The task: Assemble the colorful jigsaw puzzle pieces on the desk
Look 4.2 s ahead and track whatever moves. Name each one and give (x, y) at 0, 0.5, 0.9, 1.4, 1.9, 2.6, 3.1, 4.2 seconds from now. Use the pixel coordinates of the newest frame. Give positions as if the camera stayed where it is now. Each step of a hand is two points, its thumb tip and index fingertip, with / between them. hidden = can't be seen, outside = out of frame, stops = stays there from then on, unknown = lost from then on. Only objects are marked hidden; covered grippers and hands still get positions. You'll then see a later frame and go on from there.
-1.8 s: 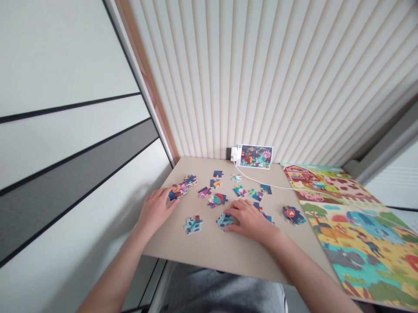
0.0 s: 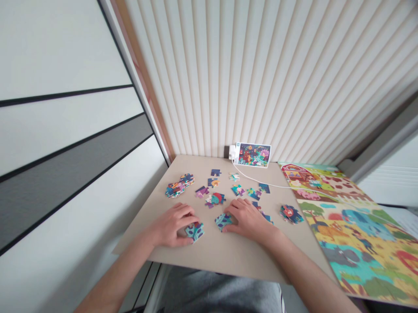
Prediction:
teal leaf-pattern puzzle piece: (195, 231) (193, 214) (196, 214) (198, 217) stops
red and teal puzzle piece: (217, 198) (217, 198) (219, 203) (232, 193) (223, 196) stops
white flower puzzle piece: (210, 201) (210, 201) (210, 201) (212, 203) (213, 203) (218, 206) stops
left hand: (192, 240)/(200, 222) (198, 223)/(193, 213) (201, 221)/(204, 206) (213, 211)/(213, 198) (212, 205)/(215, 201) (201, 196)/(204, 195) (202, 197)/(206, 197) (206, 199)/(209, 199)
right hand: (223, 231)/(226, 215) (225, 210)/(221, 200) (224, 209)/(223, 206) (233, 199)/(232, 192) (224, 207)/(220, 204) (227, 202)/(228, 206) (249, 193)/(247, 192) (276, 193)/(270, 192)

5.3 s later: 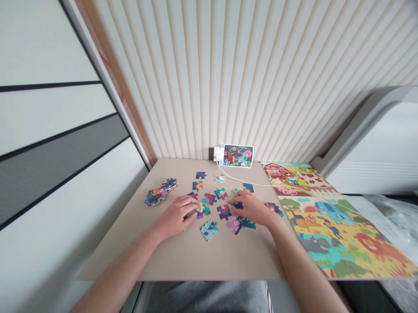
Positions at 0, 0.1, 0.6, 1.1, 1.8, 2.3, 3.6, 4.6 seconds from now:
white flower puzzle piece: (203, 210) (203, 210) (203, 210) (202, 213) (203, 213) (208, 203) (149, 186) hidden
left hand: (196, 212)/(202, 210) (197, 215)/(204, 211) (198, 218)/(204, 214) (201, 222)/(204, 212) (200, 221)/(204, 207) (198, 213)/(204, 199) (154, 191)/(147, 180) (179, 199)/(183, 195)
right hand: (231, 211)/(228, 205) (229, 215)/(225, 205) (226, 217)/(226, 205) (223, 216)/(228, 206) (222, 212)/(221, 200) (213, 206)/(212, 209) (217, 203)/(212, 202) (243, 203)/(243, 202)

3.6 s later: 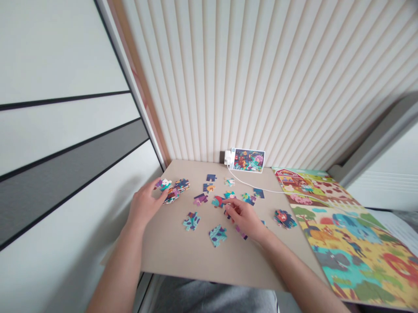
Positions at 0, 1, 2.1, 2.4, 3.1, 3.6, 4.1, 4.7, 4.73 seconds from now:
white flower puzzle piece: (164, 184) hidden (168, 194) (168, 194) (168, 194) (168, 194) hidden hidden hidden
dark blue puzzle piece: (247, 211) (247, 211) (256, 192) (256, 192) (215, 217) (203, 197) (167, 191) stops
left hand: (168, 190)/(162, 179) (191, 198)/(194, 195) (203, 209)/(205, 211) (204, 209)/(206, 211) (213, 226)/(218, 207) (195, 202)/(199, 195) (163, 190)/(163, 188) (167, 192)/(165, 190) (167, 192)/(165, 190)
right hand: (227, 206)/(222, 204) (252, 208)/(253, 206) (263, 188)/(260, 187) (263, 190)/(259, 188) (221, 213)/(218, 211) (248, 221)/(244, 211) (259, 239)/(259, 216) (262, 234)/(265, 218) (263, 233)/(265, 218)

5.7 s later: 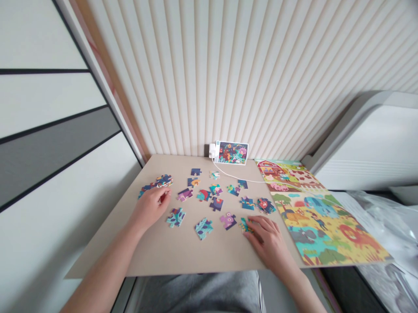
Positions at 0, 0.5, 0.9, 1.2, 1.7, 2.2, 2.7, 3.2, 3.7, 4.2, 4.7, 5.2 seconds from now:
navy puzzle piece with red creature: (265, 204) (265, 205) (262, 209) (264, 217) (266, 227) (267, 230) stops
navy puzzle piece with orange stripes: hidden hidden hidden (264, 206) (264, 206) (264, 206) (265, 206) (262, 204) (249, 212) (218, 232) (212, 214) (212, 216)
left hand: (169, 194)/(171, 195) (172, 195)/(174, 197) (175, 197)/(177, 198) (176, 197)/(177, 199) (177, 198)/(178, 200) (177, 198)/(179, 200) (178, 198)/(179, 200) (180, 200)/(181, 201) (186, 207)/(190, 203) (210, 241)/(218, 221) (208, 220)/(213, 203) (210, 222)/(215, 204)
right hand: (249, 234)/(246, 225) (265, 211)/(267, 200) (263, 216)/(265, 201) (267, 224)/(266, 210) (272, 234)/(267, 223) (274, 239)/(262, 231) (267, 212)/(266, 201) (265, 211)/(266, 196) (252, 224)/(253, 204) (224, 245)/(221, 223) (265, 211)/(266, 203) (269, 207)/(268, 202)

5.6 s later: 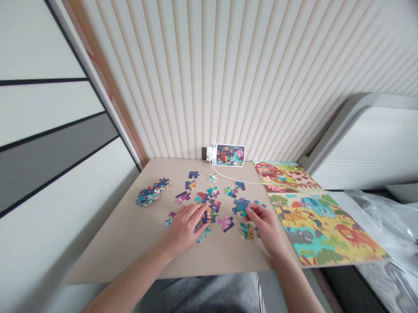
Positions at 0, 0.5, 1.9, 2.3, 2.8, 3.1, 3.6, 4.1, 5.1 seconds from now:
navy puzzle piece with orange stripes: (209, 217) (209, 218) (210, 219) (148, 193) (145, 197) stops
blue and teal puzzle piece: (242, 207) (223, 218) (257, 192) (254, 193) (254, 193) (254, 193) (254, 193) (254, 193) hidden
teal and navy patterned puzzle piece: (259, 205) (259, 205) (259, 205) (259, 205) (259, 205) (260, 207) (260, 206) (252, 204) (170, 187)
left hand: (205, 222)/(210, 205) (208, 226)/(211, 206) (206, 226)/(211, 209) (156, 192)/(154, 182) (151, 196)/(148, 188) (151, 197)/(149, 188) (151, 195)/(150, 188) (172, 205)/(176, 194) (173, 195)/(170, 183)
right hand: (248, 209)/(246, 210) (231, 217)/(229, 218) (261, 192)/(262, 194) (264, 195)/(263, 194) (261, 213)/(260, 203) (261, 213)/(260, 205) (261, 213)/(262, 206) (255, 207)/(257, 207) (234, 193)/(233, 193)

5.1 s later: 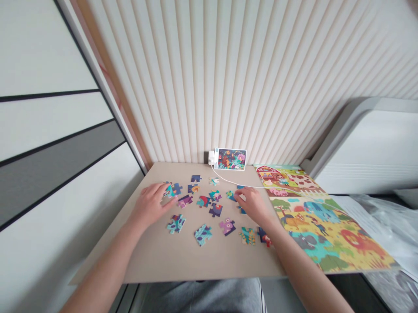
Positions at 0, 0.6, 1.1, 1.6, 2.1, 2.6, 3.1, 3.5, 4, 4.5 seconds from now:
teal and navy patterned puzzle piece: (172, 190) (157, 192) stops
green and purple puzzle piece: (232, 196) (232, 196) (233, 199) (232, 196) (231, 197) (234, 195) (236, 199) (239, 200) (239, 200) (269, 209)
left hand: (176, 199)/(173, 187) (161, 197)/(158, 188) (160, 195)/(158, 183) (184, 210)/(190, 204) (185, 212)/(191, 210) (182, 208)/(187, 205) stops
right hand: (235, 197)/(235, 196) (239, 203)/(238, 197) (240, 203)/(236, 195) (238, 201)/(237, 194) (237, 201)/(236, 195) (242, 199)/(237, 192) (241, 194)/(241, 188) (243, 192)/(244, 189) (244, 191)/(244, 189) (271, 202)/(270, 199)

